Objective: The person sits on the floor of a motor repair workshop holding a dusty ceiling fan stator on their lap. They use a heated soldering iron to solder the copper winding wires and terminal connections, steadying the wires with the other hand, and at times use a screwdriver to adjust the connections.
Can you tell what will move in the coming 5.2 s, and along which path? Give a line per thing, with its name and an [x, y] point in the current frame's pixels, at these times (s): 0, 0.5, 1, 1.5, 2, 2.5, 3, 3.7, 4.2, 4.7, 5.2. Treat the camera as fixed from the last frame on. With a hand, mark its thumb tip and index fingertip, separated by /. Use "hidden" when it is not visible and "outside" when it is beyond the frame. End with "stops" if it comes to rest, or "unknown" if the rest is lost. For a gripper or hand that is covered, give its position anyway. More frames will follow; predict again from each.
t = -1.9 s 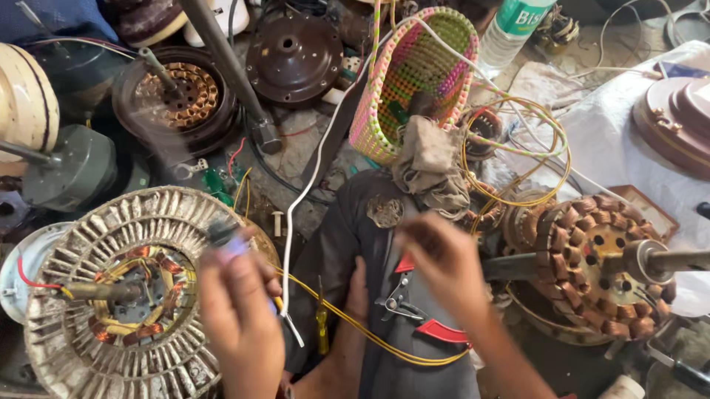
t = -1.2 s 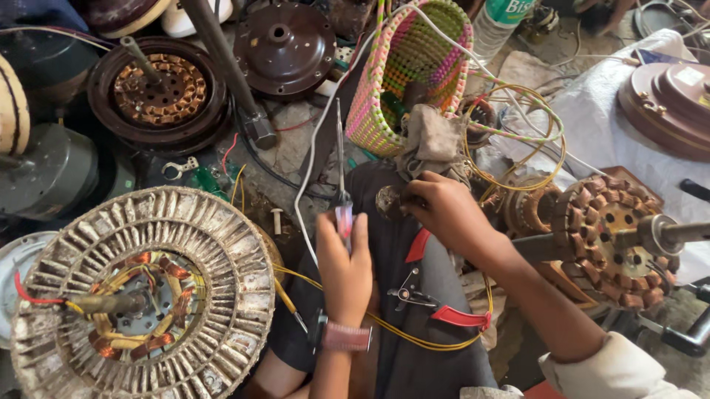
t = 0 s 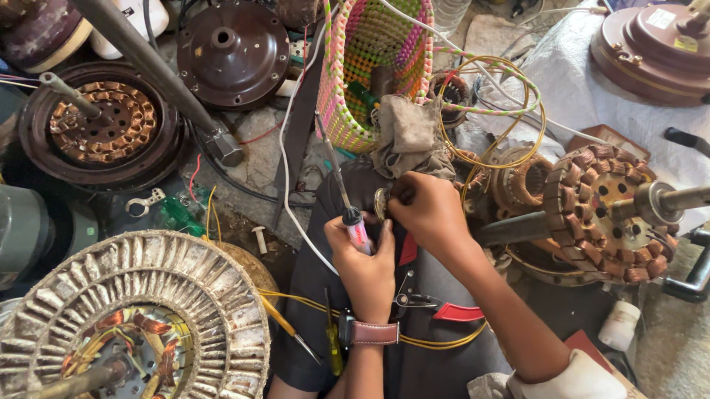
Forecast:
soldering iron with translucent handle: [352, 216] [348, 217] [352, 215] [334, 211] [327, 209] [334, 186] [338, 191] [317, 266] stops
small round flux tin: [382, 203] [381, 205] [378, 203] [380, 208] [366, 203] [378, 217] [386, 228] stops
left hand: [391, 223]/[362, 222] [387, 224]/[356, 219] [392, 223]/[360, 220] [386, 226]/[361, 222] [384, 219]/[357, 215] [362, 196]/[359, 201] [362, 200]/[346, 204] [318, 280]/[332, 262] [331, 277]/[321, 259] stops
right hand: [394, 202]/[397, 193] [405, 198]/[399, 189] [392, 188]/[395, 184] [426, 169]/[429, 166] [405, 136]/[405, 133] [418, 109]/[418, 112] [418, 121]/[400, 102] [383, 167]/[385, 155] [396, 164]/[413, 155] [395, 166]/[411, 154] [394, 167]/[407, 154]

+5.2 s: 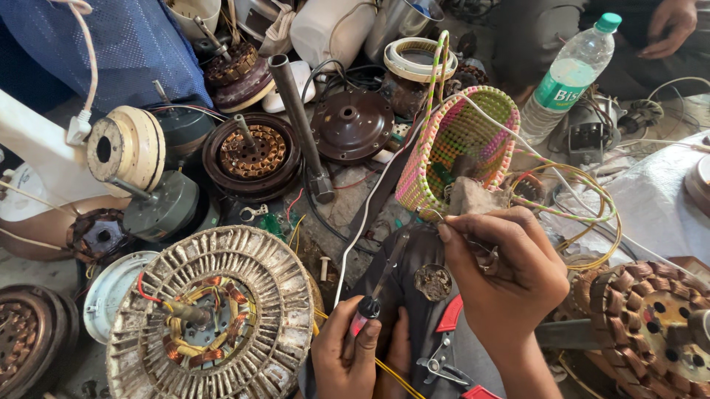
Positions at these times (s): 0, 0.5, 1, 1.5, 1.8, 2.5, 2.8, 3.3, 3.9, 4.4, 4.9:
soldering iron with translucent handle: [368, 307] [370, 307] [369, 308] [369, 308] [369, 309] [368, 308] [366, 308] [356, 297] [368, 298] [375, 269] [398, 232]
left hand: [377, 317]/[369, 303] [378, 317]/[369, 303] [376, 320]/[367, 304] [377, 319]/[369, 302] [377, 320]/[369, 301] [377, 319]/[367, 301] [376, 317]/[365, 301] [361, 314]/[366, 297] [378, 318]/[367, 303] [379, 294]/[361, 285] [351, 337]/[318, 327]
right hand: [451, 229]/[463, 220] [456, 231]/[468, 222] [454, 231]/[467, 221] [452, 231]/[465, 221] [450, 232]/[462, 221] [443, 230]/[454, 219] [455, 228]/[469, 218] [470, 281]/[471, 270] [474, 298]/[480, 291] [417, 318]/[389, 323] [439, 238]/[417, 250]

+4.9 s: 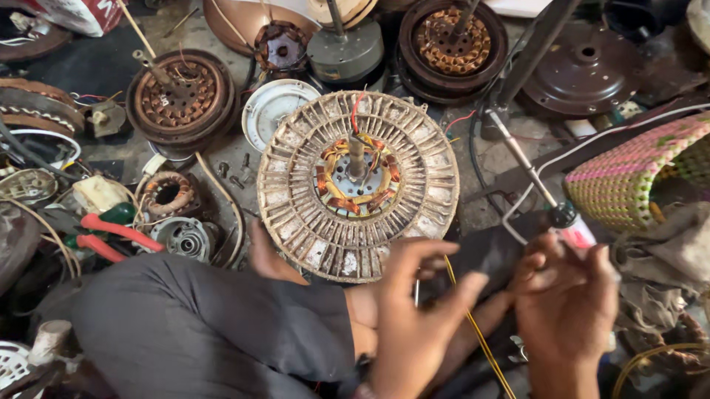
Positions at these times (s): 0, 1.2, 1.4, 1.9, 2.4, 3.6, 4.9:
soldering iron with translucent handle: [562, 215] [517, 255] [510, 255] [507, 260] [505, 262] [498, 269] [515, 270]
left hand: [479, 280]/[449, 249] [365, 226]/[315, 163] [366, 230]/[310, 163] [369, 221]/[312, 160] [378, 214]/[319, 158] stops
right hand: [608, 249]/[572, 244] [545, 274]/[557, 268] [538, 268]/[552, 268] [528, 279]/[548, 275] [527, 282]/[553, 276] [520, 292]/[538, 279] [540, 293]/[560, 293]

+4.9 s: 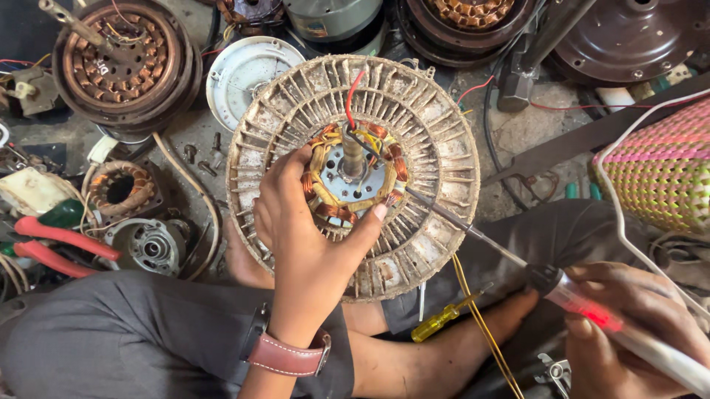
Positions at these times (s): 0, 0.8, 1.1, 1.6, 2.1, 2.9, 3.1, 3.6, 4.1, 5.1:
soldering iron with translucent handle: [543, 277] [555, 276] [552, 277] [547, 274] [571, 259] [537, 266] [532, 267] [529, 269] [548, 274] [522, 275]
left hand: [379, 213]/[307, 150] [372, 227]/[368, 213] stops
right hand: [573, 308]/[596, 307] [591, 305]/[617, 293] [593, 310]/[617, 297] [601, 313]/[618, 296] [639, 300]/[641, 288] [628, 324]/[620, 303] [623, 321]/[615, 303] [619, 324]/[611, 310] [635, 322]/[622, 312] [612, 329]/[605, 315]

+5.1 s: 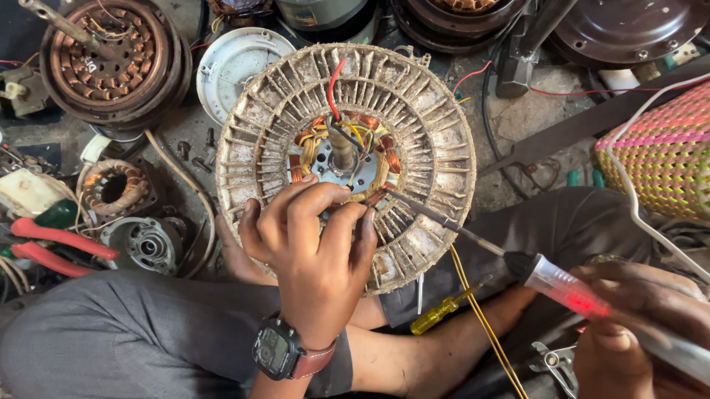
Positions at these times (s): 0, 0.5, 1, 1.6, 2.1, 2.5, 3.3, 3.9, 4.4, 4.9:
soldering iron with translucent handle: [521, 265] [525, 264] [550, 264] [514, 264] [535, 258] [560, 237] [527, 227] [559, 235] [541, 239] [534, 247]
left hand: [366, 216]/[359, 211] [366, 215]/[359, 211] [366, 216]/[359, 211] [364, 219]/[357, 215] [364, 221]/[355, 215] [364, 223]/[349, 208] [361, 226]/[339, 211] [367, 221]/[329, 183] [373, 209]/[309, 158] [373, 208]/[311, 158]
right hand: [613, 318]/[607, 304] [623, 320]/[615, 303] [655, 308]/[637, 290] [602, 309]/[606, 302] [618, 299]/[626, 287] [636, 283]/[637, 273] [602, 266]/[608, 260] [652, 257]/[623, 253] [632, 267]/[611, 262] [634, 283]/[619, 275]

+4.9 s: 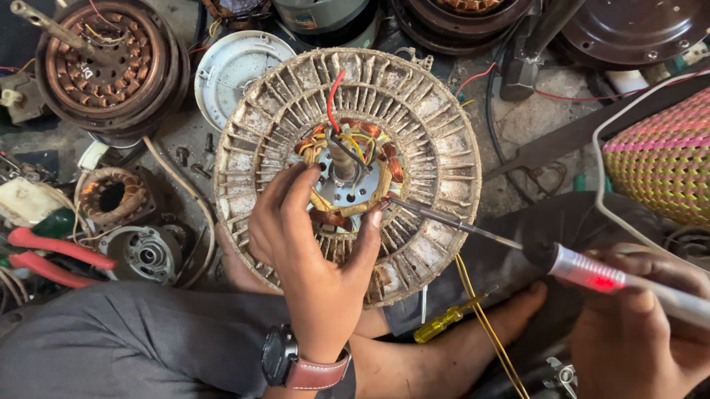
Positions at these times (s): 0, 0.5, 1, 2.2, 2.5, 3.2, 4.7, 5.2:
soldering iron with translucent handle: [540, 255] [549, 268] [546, 267] [574, 261] [602, 240] [551, 256] [534, 270] [533, 270]
right hand: [645, 293]/[629, 285] [650, 318]/[633, 305] [642, 316]/[631, 304] [637, 308]/[630, 290] [632, 297]/[624, 278] [626, 303]/[622, 288] [632, 315]/[631, 303] [629, 317]/[626, 306]

